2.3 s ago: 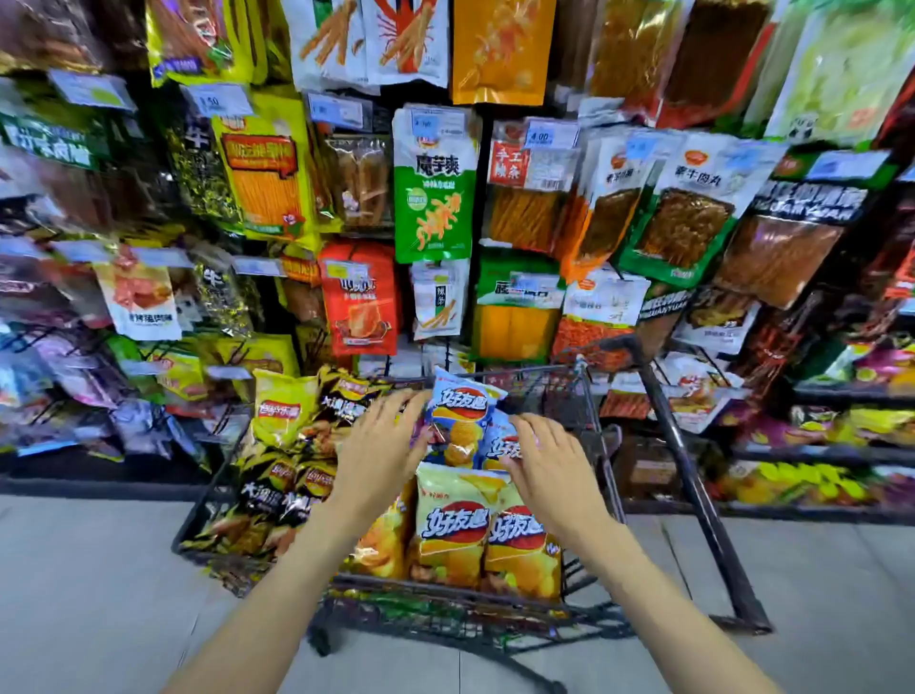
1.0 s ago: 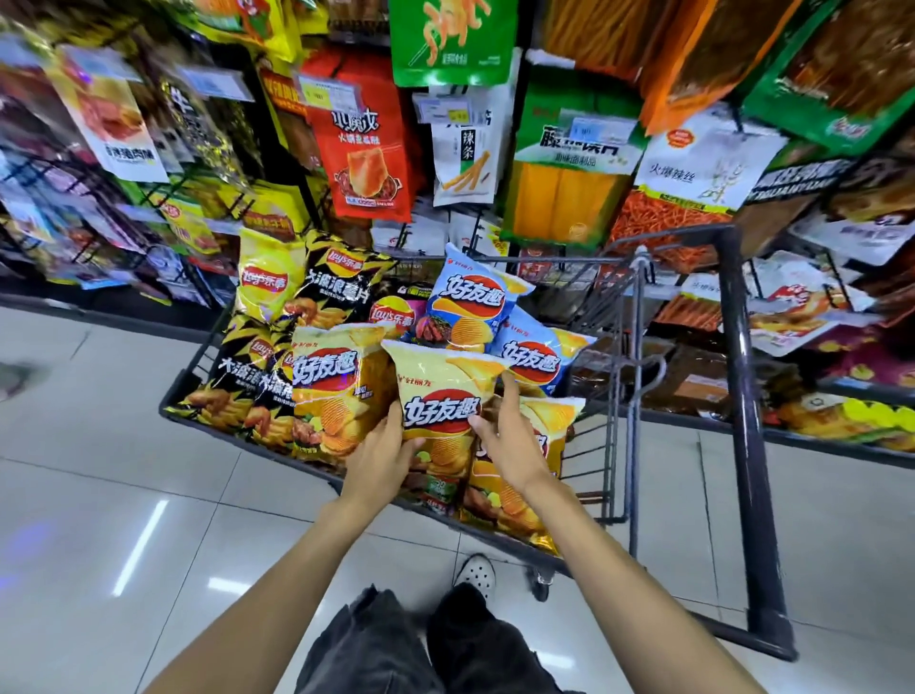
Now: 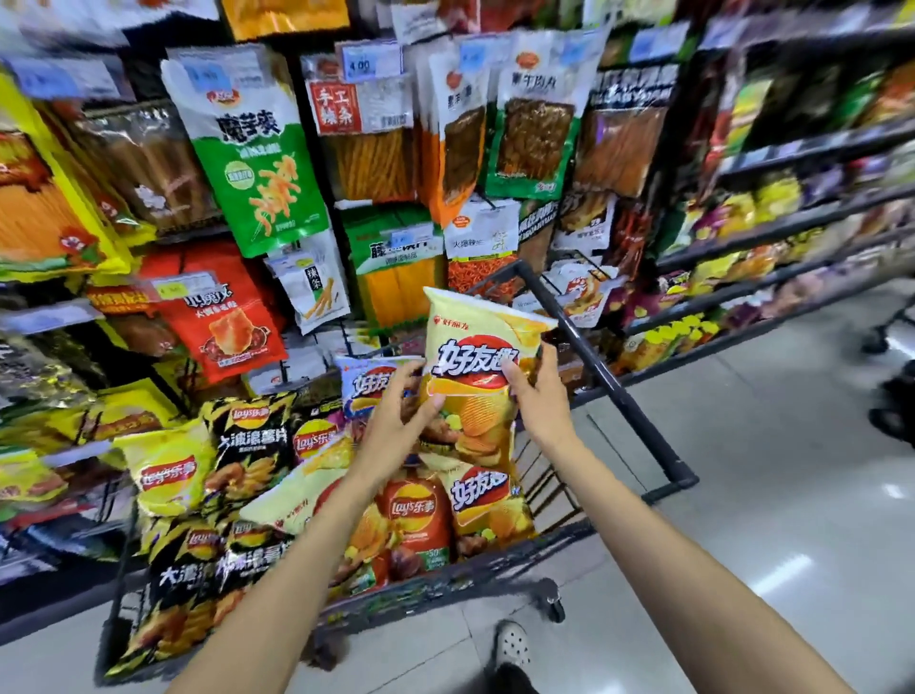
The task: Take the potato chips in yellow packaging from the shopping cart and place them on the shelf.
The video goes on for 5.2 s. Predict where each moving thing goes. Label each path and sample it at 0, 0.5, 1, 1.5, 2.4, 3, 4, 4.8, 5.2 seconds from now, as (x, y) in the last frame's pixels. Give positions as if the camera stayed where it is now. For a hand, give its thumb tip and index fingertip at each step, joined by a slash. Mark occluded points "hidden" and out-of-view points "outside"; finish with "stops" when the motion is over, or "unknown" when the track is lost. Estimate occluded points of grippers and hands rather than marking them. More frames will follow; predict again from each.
yellow Orion chip bag: (475, 379) (748, 390) outside outside outside outside (863, 80) (841, 84) (848, 82)
left hand: (447, 394)/(429, 359) (680, 403)/(670, 367) outside outside outside outside/(905, 143) (814, 107)/(798, 110) (788, 119)/(775, 100) (796, 119)/(772, 118)
right hand: (500, 351)/(522, 337) (783, 368)/(796, 368) outside outside outside outside (845, 121)/(837, 109) (825, 120)/(820, 102) (831, 121)/(825, 105)

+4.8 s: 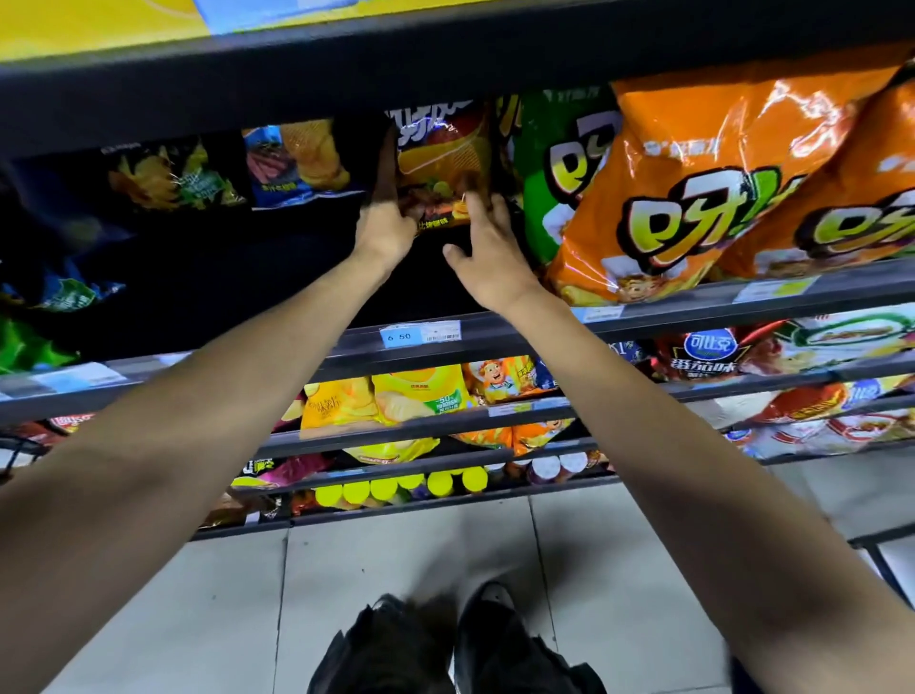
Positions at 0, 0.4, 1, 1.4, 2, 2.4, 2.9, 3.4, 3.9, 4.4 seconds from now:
left hand: (412, 210)/(382, 154) (401, 222)/(371, 204) (79, 399)/(82, 356) outside outside unknown
right hand: (452, 243)/(469, 183) (440, 257)/(467, 196) (145, 365)/(151, 321) outside outside unknown

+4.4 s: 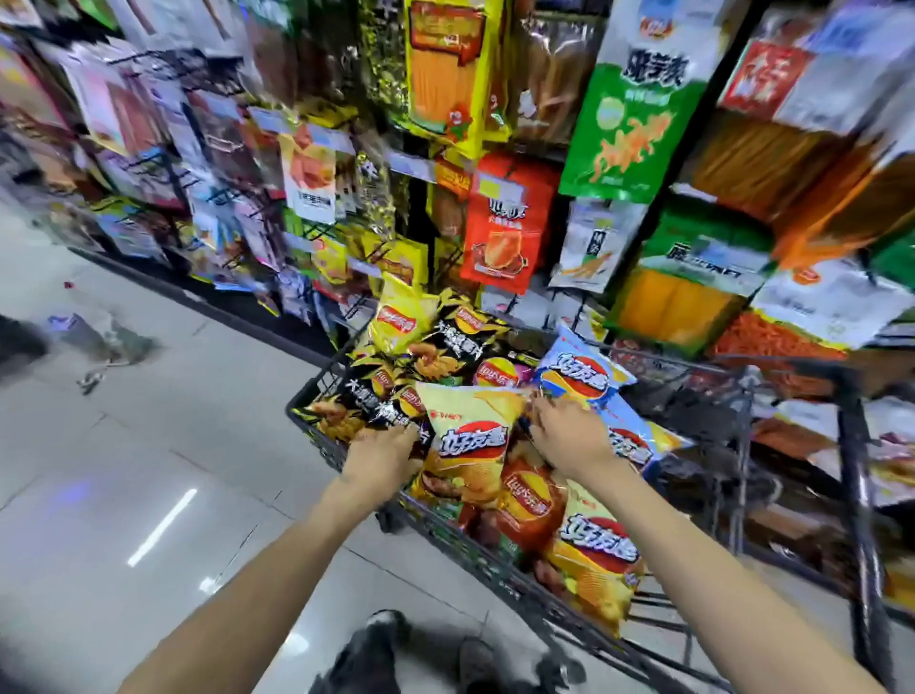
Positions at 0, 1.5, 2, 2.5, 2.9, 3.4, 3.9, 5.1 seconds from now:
yellow Orion chip bag: (466, 444) (682, 451) outside hidden hidden outside hidden outside
left hand: (423, 457)/(414, 428) (638, 448)/(631, 416) outside unknown
right hand: (533, 420)/(536, 400) (723, 465)/(733, 481) outside unknown

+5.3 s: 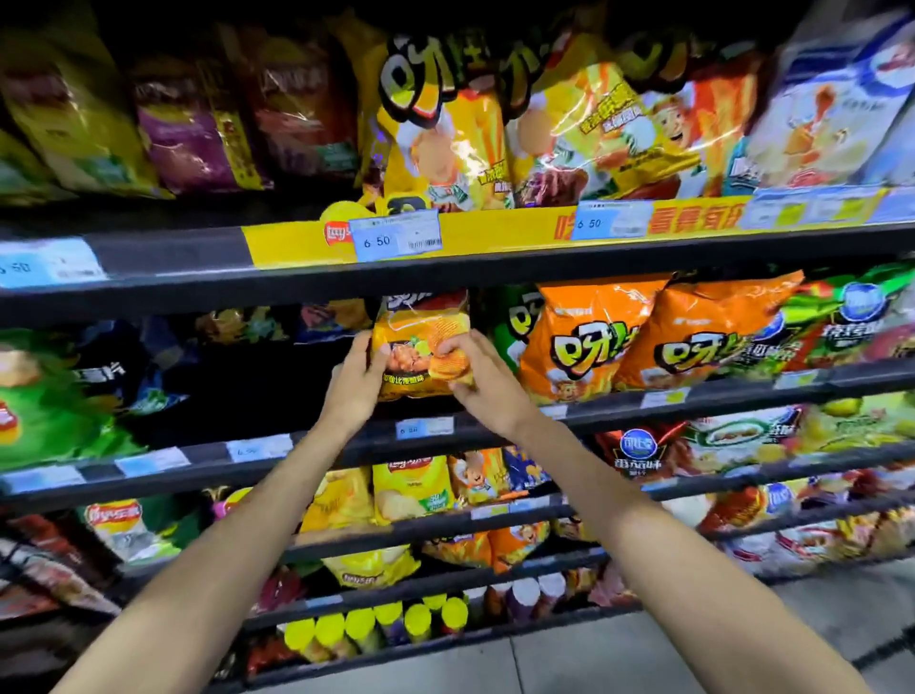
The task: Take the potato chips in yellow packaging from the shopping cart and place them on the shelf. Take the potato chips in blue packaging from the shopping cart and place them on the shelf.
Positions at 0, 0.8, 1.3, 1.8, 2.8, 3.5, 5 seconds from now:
yellow Orion chip bag: (422, 338) (444, 335) (437, 339) stops
left hand: (387, 342)/(388, 341) (421, 361)/(405, 343) (311, 453)/(311, 421) outside unknown
right hand: (455, 386)/(440, 355) (457, 395)/(466, 335) (393, 451)/(387, 414) outside unknown

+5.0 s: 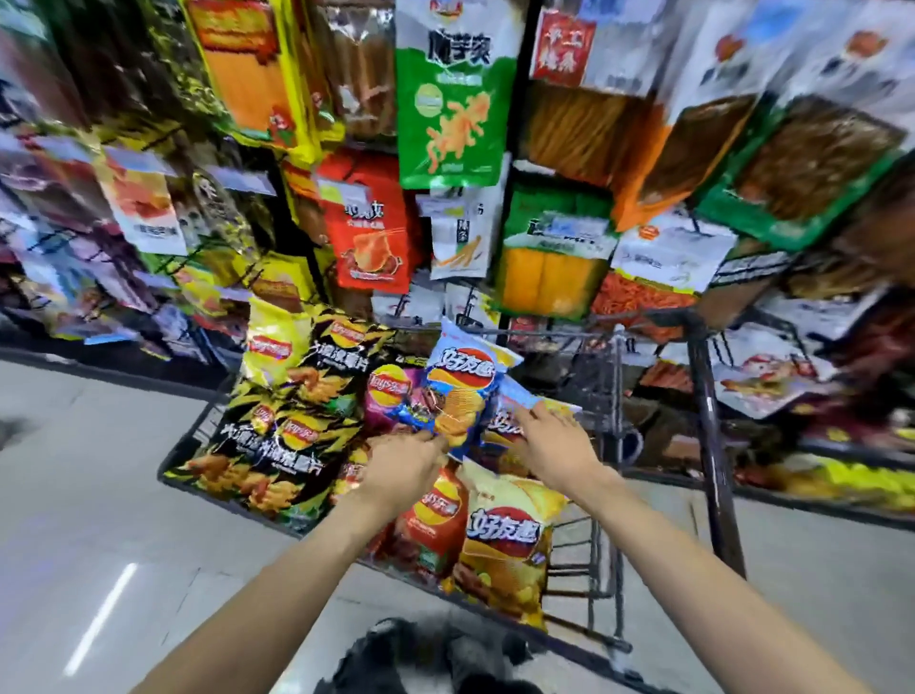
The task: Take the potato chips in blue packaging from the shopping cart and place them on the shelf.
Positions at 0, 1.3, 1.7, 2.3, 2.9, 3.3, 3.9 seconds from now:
yellow Orion chip bag: (503, 544) (495, 503) (518, 436) outside outside outside outside
left hand: (440, 459)/(441, 446) (469, 537)/(471, 493) (489, 466)/(488, 418) outside/(889, 637) outside outside outside
right hand: (522, 439)/(517, 411) (505, 506)/(543, 494) (524, 442)/(574, 429) outside unknown

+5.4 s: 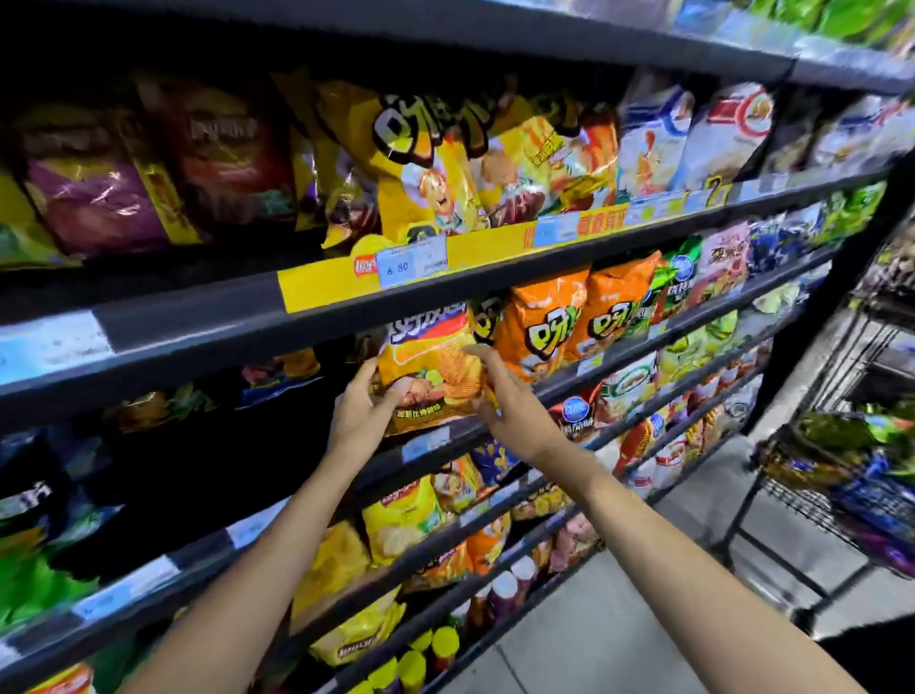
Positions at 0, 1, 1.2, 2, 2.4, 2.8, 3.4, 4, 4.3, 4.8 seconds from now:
left hand: (412, 377)/(394, 364) (423, 411)/(383, 388) (410, 463)/(371, 428) outside unknown
right hand: (480, 402)/(465, 350) (500, 440)/(482, 390) (497, 458)/(472, 423) outside unknown

